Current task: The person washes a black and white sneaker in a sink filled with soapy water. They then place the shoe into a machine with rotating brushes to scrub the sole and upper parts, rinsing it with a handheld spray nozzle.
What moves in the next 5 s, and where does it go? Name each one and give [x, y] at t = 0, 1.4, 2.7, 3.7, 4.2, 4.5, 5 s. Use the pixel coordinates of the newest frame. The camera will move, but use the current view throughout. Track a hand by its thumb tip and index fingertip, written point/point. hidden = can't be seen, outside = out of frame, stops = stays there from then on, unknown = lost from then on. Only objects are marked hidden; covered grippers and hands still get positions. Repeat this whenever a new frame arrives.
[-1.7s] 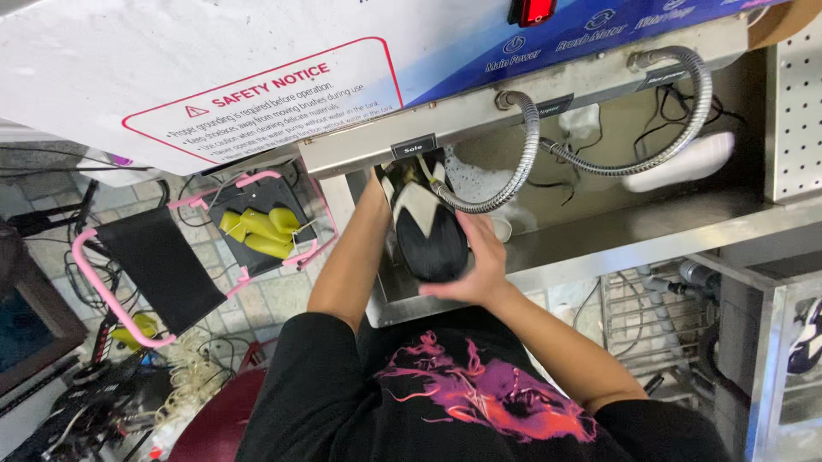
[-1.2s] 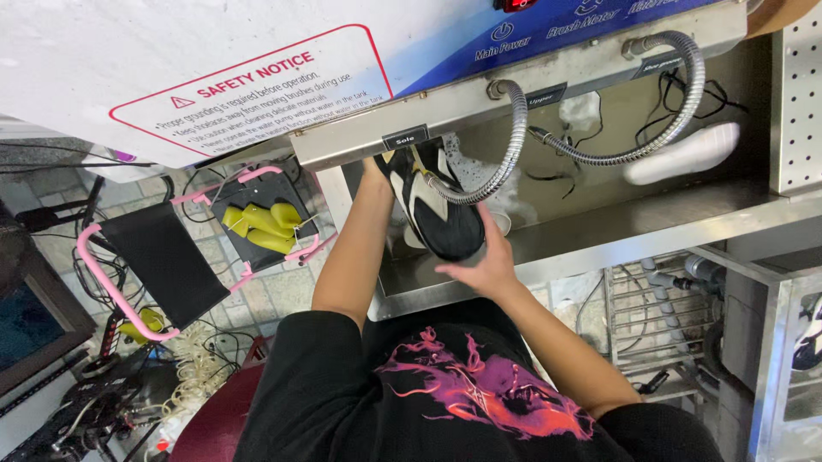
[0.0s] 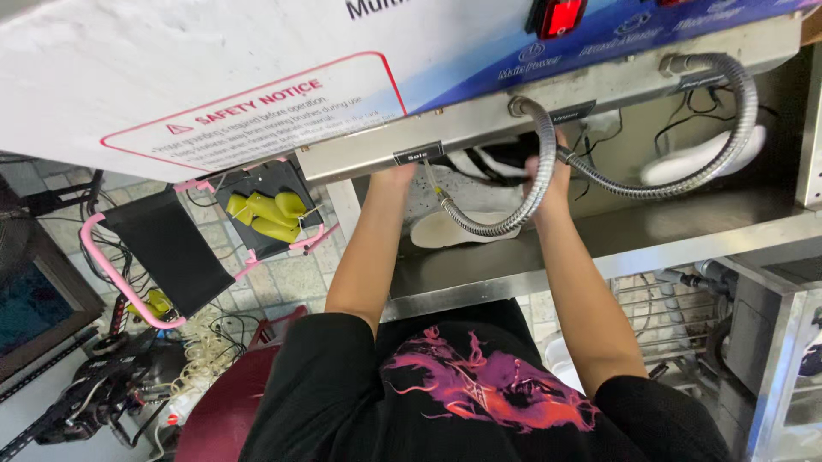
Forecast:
black and white sneaker: [485, 159] [489, 162] [466, 180] [463, 175] [477, 172] [482, 172] [474, 184]
left hand: [378, 118]/[395, 106] [374, 126]/[394, 106] [431, 141]/[429, 134] [381, 167]/[392, 147] [346, 153]/[367, 129] [349, 153]/[372, 133] [361, 153]/[382, 134]
right hand: [528, 162]/[551, 126] [578, 127]/[543, 116] [500, 165]/[467, 153] [532, 152]/[505, 138] [555, 154]/[533, 140] [558, 162]/[537, 145] [571, 163]/[558, 154]

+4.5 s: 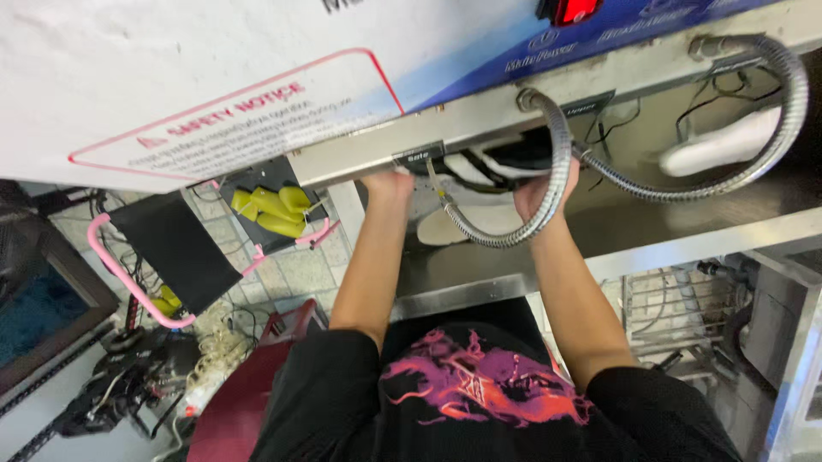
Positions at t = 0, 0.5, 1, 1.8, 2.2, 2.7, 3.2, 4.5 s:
black and white sneaker: [488, 162] [480, 175] [496, 158] [464, 202] [463, 191] [424, 217] [413, 207] [431, 148]
left hand: [348, 145]/[372, 124] [361, 145]/[382, 124] [348, 157]/[371, 124] [365, 168]/[388, 147] [346, 138]/[386, 107] [346, 112]/[390, 88] [339, 101]/[380, 78] [362, 96]/[398, 78]
right hand: [569, 149]/[547, 132] [583, 150]/[569, 140] [591, 162]/[569, 140] [559, 224]/[538, 191] [538, 217]/[526, 172] [424, 283]/[458, 200] [410, 261]/[443, 185] [406, 147]/[426, 128]

